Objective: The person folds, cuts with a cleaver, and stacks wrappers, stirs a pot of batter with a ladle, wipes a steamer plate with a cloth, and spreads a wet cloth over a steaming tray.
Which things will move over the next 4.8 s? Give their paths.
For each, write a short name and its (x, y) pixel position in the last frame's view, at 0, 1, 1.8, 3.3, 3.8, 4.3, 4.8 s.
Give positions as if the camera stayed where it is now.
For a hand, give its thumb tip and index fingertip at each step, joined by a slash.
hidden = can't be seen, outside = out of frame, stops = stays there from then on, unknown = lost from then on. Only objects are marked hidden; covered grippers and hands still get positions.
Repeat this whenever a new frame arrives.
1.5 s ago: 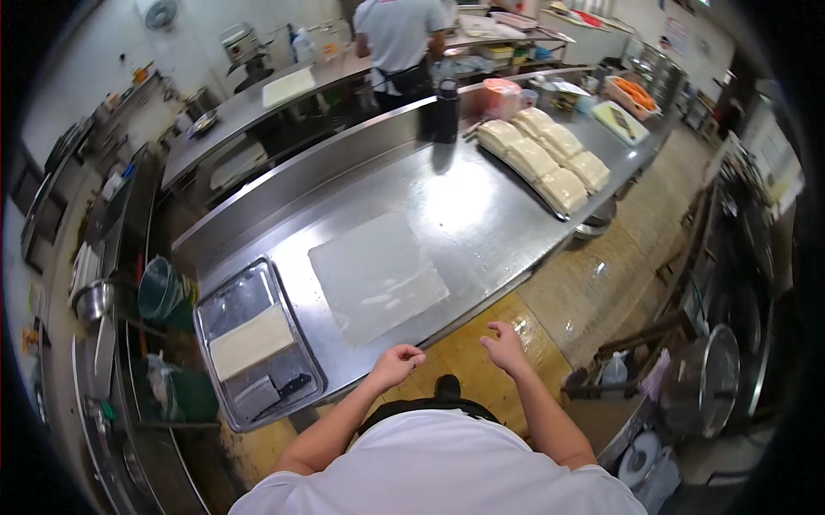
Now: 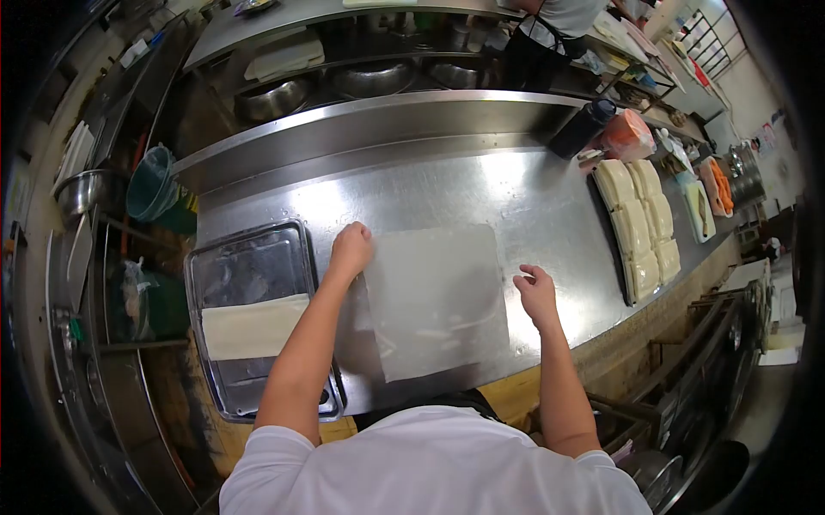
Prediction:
thin rice wrapper sheet: (436, 300) (435, 302) (436, 303) (443, 316) (439, 321) (442, 322) (438, 316)
left hand: (369, 234)/(363, 234) (375, 242)/(365, 241) (373, 268)/(368, 263) (379, 291)/(372, 284) (389, 297)/(379, 294) (389, 295)/(381, 294) (388, 303)/(381, 297)
right hand: (516, 279)/(521, 268) (468, 240)/(465, 240) (512, 250)/(509, 250) (379, 322)/(388, 287) (430, 285)/(435, 254) (481, 285)/(473, 283) (508, 283)/(505, 283)

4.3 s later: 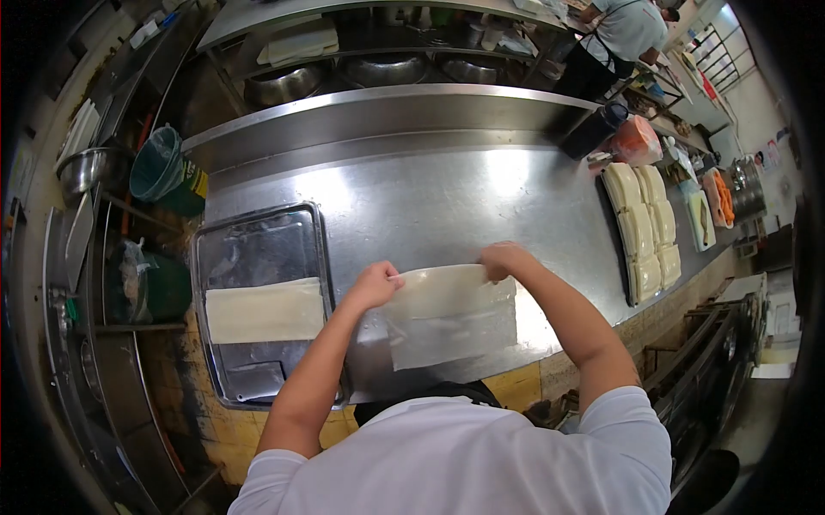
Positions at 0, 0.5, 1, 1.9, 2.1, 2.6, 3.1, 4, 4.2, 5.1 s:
thin rice wrapper sheet: (450, 313) (453, 311) (462, 334) (458, 349) (457, 348) (458, 348) (517, 366) (432, 362) (341, 369) (257, 314)
left hand: (402, 282)/(395, 280) (403, 289)/(395, 283) (406, 339)/(402, 332) (388, 355)/(383, 345) (397, 357)/(388, 344) (408, 353)/(399, 355) (507, 363)/(494, 363) (394, 390)/(378, 387) (259, 359)/(255, 361) (193, 304)/(195, 302)
right hand: (493, 276)/(485, 273) (520, 275)/(517, 274) (538, 309)/(535, 308) (412, 341)/(413, 331) (404, 347)/(407, 339) (495, 359)/(495, 349) (546, 363)/(545, 355) (491, 364)/(478, 352) (406, 369)/(397, 360) (291, 307)/(286, 298)

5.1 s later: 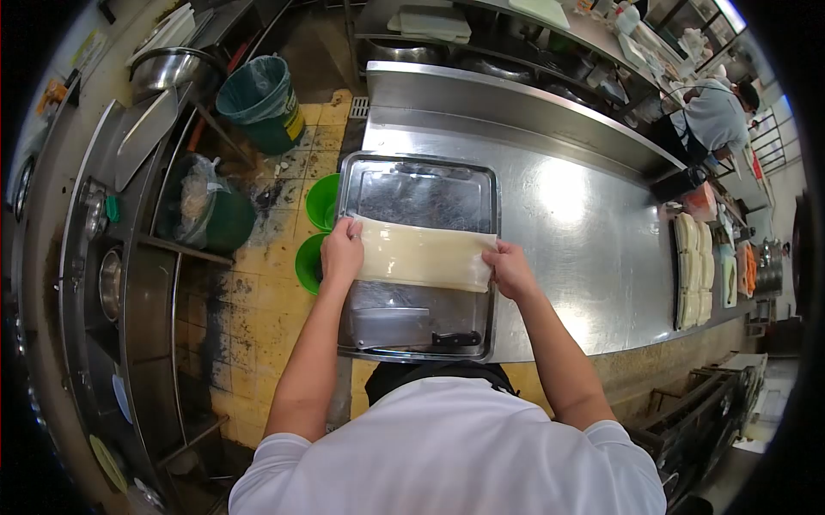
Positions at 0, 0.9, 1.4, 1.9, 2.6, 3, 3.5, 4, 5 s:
black-handled cleaver: (406, 330) (406, 330) (406, 330) (406, 330) (409, 330) (403, 323) (430, 266) (424, 260) (424, 262)
left hand: (358, 225)/(354, 224) (359, 223)/(354, 224) (362, 244)/(348, 230) (351, 262)/(333, 247) (418, 355)/(404, 339) (443, 354)/(438, 334) (403, 334)/(409, 318) (390, 320)/(397, 307) (416, 207)/(412, 197)
right hand: (483, 253)/(474, 244) (481, 254)/(473, 246) (483, 258)/(478, 245) (490, 294)/(493, 279) (445, 348)/(440, 336) (440, 358)/(449, 350) (438, 292)/(421, 313) (427, 289)/(411, 309) (426, 289)/(409, 310)

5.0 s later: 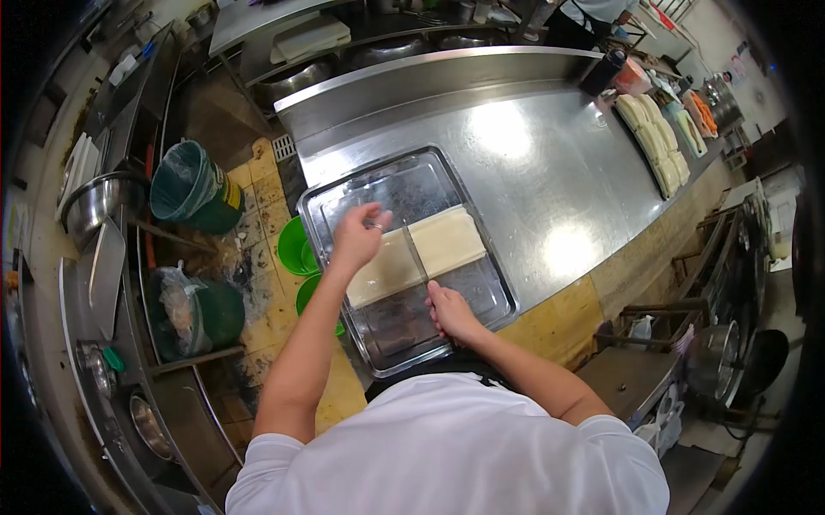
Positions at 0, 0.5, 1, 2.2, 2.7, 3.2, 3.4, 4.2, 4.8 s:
black-handled cleaver: (418, 259) (417, 260) (424, 254) (418, 314) stops
folded wrapper portion: hidden hidden (444, 246) (444, 241) (444, 241) (452, 259) (459, 273) (483, 313) (505, 318)
left hand: (386, 214)/(377, 207) (409, 223)/(405, 220) (360, 230)/(355, 220) (420, 302)/(413, 292) (414, 310)/(407, 300) (389, 288)/(383, 276) (374, 253)/(367, 241) (384, 254)/(369, 246) (381, 265)/(377, 259)
right hand: (432, 281)/(427, 307) (427, 284)/(427, 304) (433, 279)/(435, 293) (432, 238)/(435, 220) (447, 242)/(436, 239) (461, 254)/(448, 253) (471, 269)/(456, 263) (500, 315)/(485, 301) (521, 320)/(506, 304)

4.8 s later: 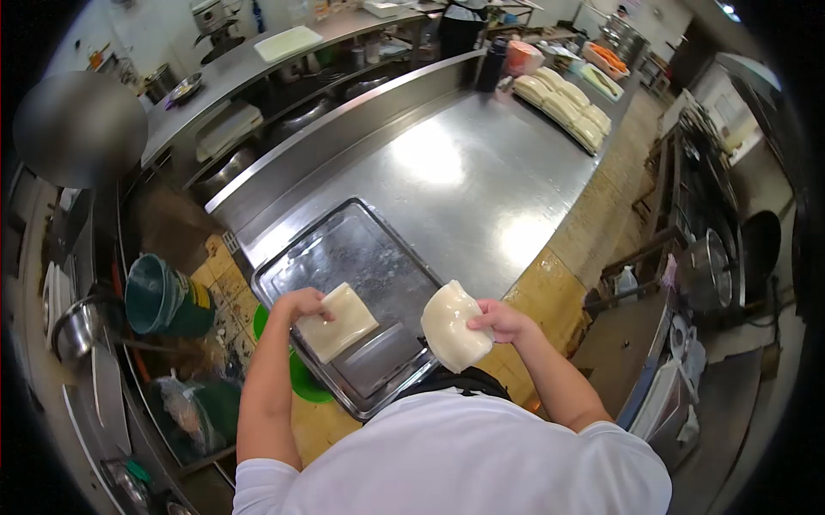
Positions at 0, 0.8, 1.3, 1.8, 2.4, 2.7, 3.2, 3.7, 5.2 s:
folded wrapper portion: (455, 327) (542, 302) (627, 271) (651, 227) (646, 155) (631, 128) (599, 113) stops
folded wrapper portion: (336, 322) (415, 316) (580, 264) (625, 212) (620, 145) (612, 136) (613, 135) (608, 133) (586, 133)
left hand: (336, 319)/(332, 315) (414, 313)/(414, 305) (586, 257)/(581, 255) (632, 203)/(629, 207) (625, 137)/(621, 140) (617, 128)/(612, 131) (618, 126)/(611, 128) (613, 124)/(607, 126) (592, 130)/(586, 133)
right hand: (470, 324)/(453, 314) (558, 299)/(541, 290) (640, 269)/(629, 261) (663, 226)/(654, 221) (655, 151)/(648, 150) (640, 123)/(632, 122) (608, 107)/(600, 107) (614, 113)/(611, 110) (594, 121)/(589, 121)

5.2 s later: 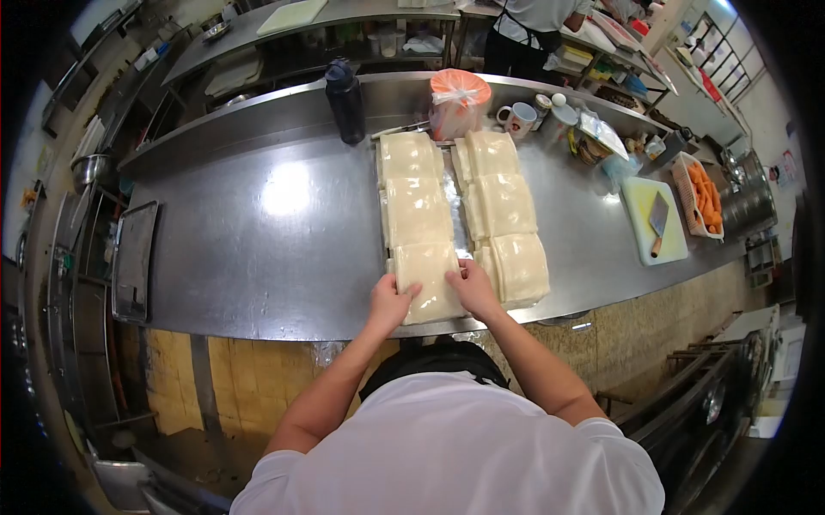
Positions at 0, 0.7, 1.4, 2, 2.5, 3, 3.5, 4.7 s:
left hand: (418, 285)/(409, 281) (408, 337)/(392, 331) (322, 368)/(317, 361) (205, 432)/(206, 428) (169, 444)/(170, 442) (167, 472)/(170, 472) outside outside
right hand: (448, 275)/(451, 267) (468, 332)/(469, 305) (336, 376)/(334, 360) (204, 433)/(203, 423) (160, 434)/(162, 431) (153, 461)/(154, 461) (150, 481)/(153, 480) outside

